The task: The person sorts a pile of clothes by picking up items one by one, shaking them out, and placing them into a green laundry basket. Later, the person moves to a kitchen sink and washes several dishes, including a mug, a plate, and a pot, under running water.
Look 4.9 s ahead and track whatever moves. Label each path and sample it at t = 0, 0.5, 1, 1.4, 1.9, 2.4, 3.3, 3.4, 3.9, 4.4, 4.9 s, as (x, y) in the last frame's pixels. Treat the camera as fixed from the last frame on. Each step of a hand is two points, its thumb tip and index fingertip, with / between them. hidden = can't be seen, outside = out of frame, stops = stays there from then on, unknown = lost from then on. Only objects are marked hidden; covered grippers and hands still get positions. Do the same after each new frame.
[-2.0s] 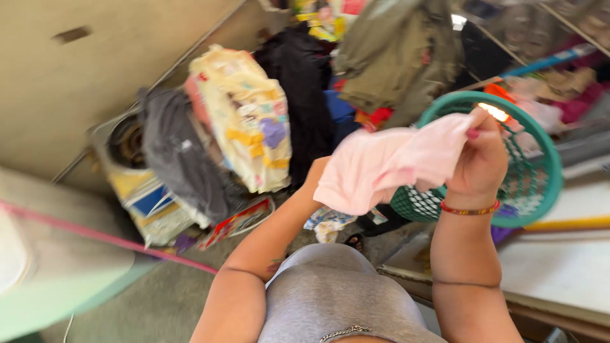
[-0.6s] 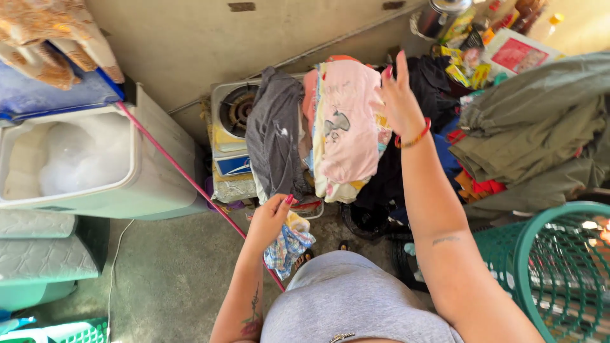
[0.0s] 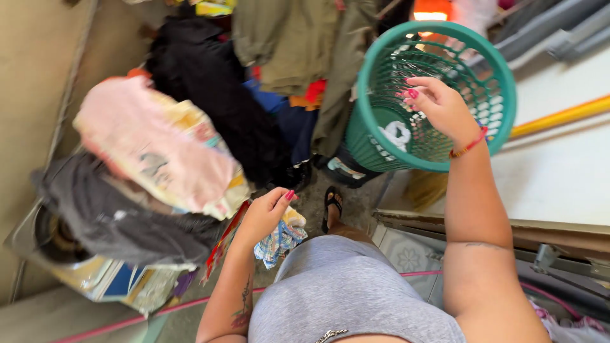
bunch of blue and yellow patterned clothes: (280, 237) (327, 203) (323, 197) (330, 198) (330, 211) (446, 291) outside stops
small white garment: (396, 134) (396, 134) (390, 140) (403, 120) (522, 181) outside outside outside outside outside outside
left hand: (289, 196)/(292, 198) (346, 149)/(342, 153) (335, 141)/(333, 146) (352, 144)/(352, 150) (383, 177)/(380, 191) outside/(567, 341) outside outside outside outside outside
right hand: (413, 97)/(408, 84) (397, 136)/(395, 127) (388, 153)/(388, 147) (402, 112)/(393, 110) (533, 227)/(527, 219) outside outside outside (175, 333)/(174, 335) (121, 314)/(113, 311) (103, 317)/(97, 309)

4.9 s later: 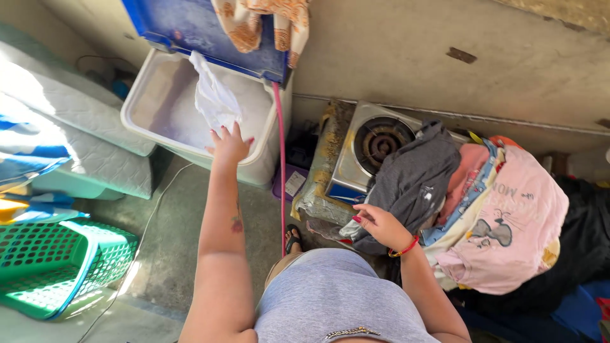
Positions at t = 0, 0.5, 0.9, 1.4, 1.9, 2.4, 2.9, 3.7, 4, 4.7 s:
small white garment: (215, 100) (209, 123) (209, 123) (209, 123) (209, 123) (209, 123) (209, 123) hidden hidden hidden
left hand: (252, 136)/(236, 119) (277, 247)/(262, 236) outside outside outside outside outside outside outside outside
right hand: (359, 221)/(356, 207) (374, 264)/(365, 251) (338, 301)/(328, 294) outside outside outside outside outside outside outside

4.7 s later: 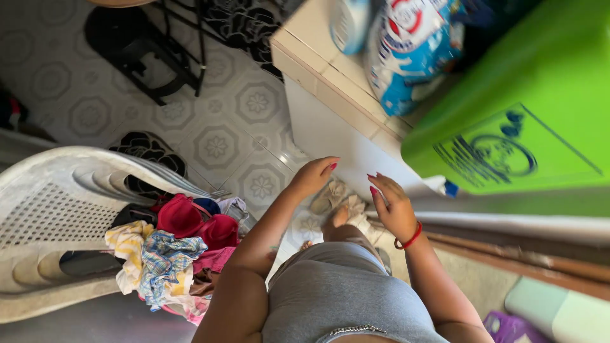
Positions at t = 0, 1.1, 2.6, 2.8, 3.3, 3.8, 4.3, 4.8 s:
left hand: (329, 169)/(336, 160) (294, 36)/(283, 28) outside outside outside outside outside outside
right hand: (374, 193)/(371, 179) (358, 150)/(359, 122) outside outside outside outside outside outside

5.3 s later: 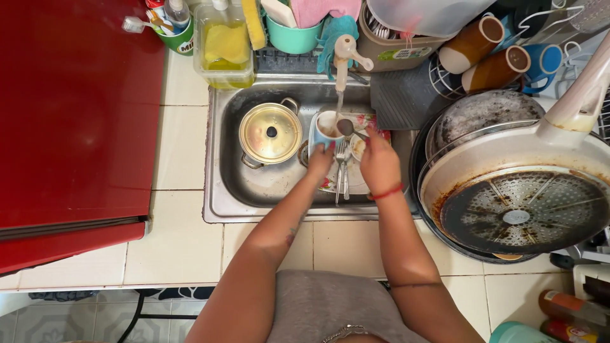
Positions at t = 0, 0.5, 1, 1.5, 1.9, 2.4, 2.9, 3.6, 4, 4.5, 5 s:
light blue mug: (328, 130) (341, 130) (344, 132) (325, 123) (330, 132) (311, 109) (263, 131) (186, 106) stops
small white bowl: (358, 147) (358, 147) hidden hidden hidden hidden (374, 145) (323, 117) (325, 126) (327, 131) (319, 124)
metal spoon: (353, 131) (360, 161) (319, 160) stops
left hand: (334, 146)/(334, 149) (326, 140)/(333, 144) (336, 152)/(338, 156) (324, 142)/(324, 142) (322, 141)/(320, 142) (308, 139)/(306, 135) (250, 150)/(257, 154) (185, 128)/(197, 136) (189, 183)/(178, 165) (307, 215)/(297, 195) (327, 199)/(323, 186)
right hand: (370, 146)/(369, 131) (375, 171)/(375, 161) (348, 133)/(349, 124) (332, 110)/(330, 118) (334, 109)/(329, 121) (340, 124)/(333, 125) (355, 145)/(360, 142) (339, 110)/(336, 109) (340, 113)/(342, 117) (338, 118)/(344, 121) (331, 114)/(334, 114)

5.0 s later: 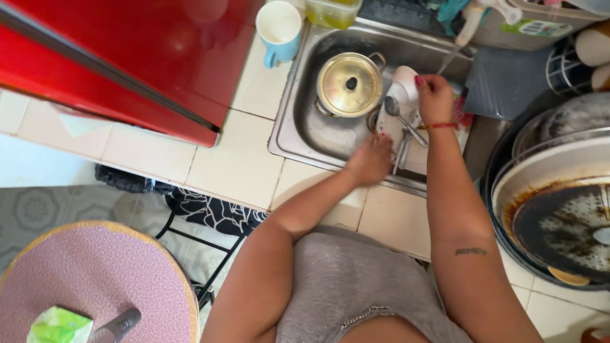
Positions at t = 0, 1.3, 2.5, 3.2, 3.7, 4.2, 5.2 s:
small white bowl: (404, 86) (401, 87) (439, 81) (325, 137) (297, 163) (272, 111) (261, 91)
metal fork and spoon pair: (403, 149) (403, 149) (403, 149) (403, 149) (403, 149) (407, 123) (413, 136)
left hand: (386, 166)/(385, 152) (275, 102)/(252, 85) (431, 72)/(435, 63) (310, 137)/(308, 120) (285, 165)/(283, 146) (267, 121)/(248, 105) (356, 150)/(351, 136)
right hand: (419, 79)/(421, 80) (418, 80)/(419, 78) (409, 117)/(410, 100) (339, 105)/(337, 94) (256, 131)/(240, 113) (375, 135)/(384, 138) (405, 141)/(410, 145)

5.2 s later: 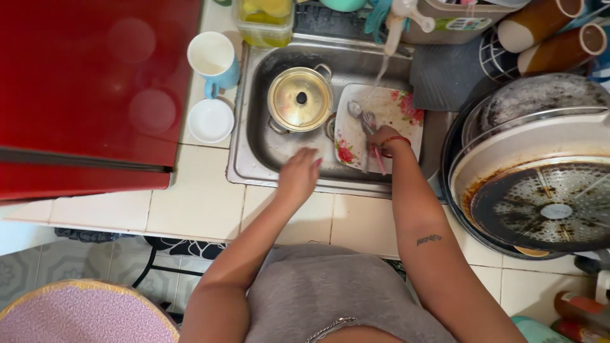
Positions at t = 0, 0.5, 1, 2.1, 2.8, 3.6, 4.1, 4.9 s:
square floral plate: (379, 129) (377, 131) (375, 126) (350, 111) (367, 119) (374, 141) (293, 157) (267, 205)
metal spoon: (363, 122) (365, 115) (389, 115) (400, 121) (406, 118) (431, 140) (327, 157) (253, 201)
metal fork and spoon pair: (373, 136) (360, 129) (386, 125) (412, 131) (418, 135) (439, 166) (346, 178) (285, 204)
left hand: (317, 163)/(309, 149) (341, 153)/(332, 154) (336, 134)/(333, 136) (311, 144)/(307, 121) (367, 139)/(359, 113) (317, 145)/(317, 144) (250, 172)/(251, 168) (218, 222)/(201, 221)
right hand: (368, 141)/(373, 143) (346, 131)/(358, 145) (368, 132)/(366, 132) (404, 143)/(418, 137) (397, 150)/(404, 148) (408, 168)/(419, 162) (339, 179)/(341, 172) (371, 231)/(381, 212)

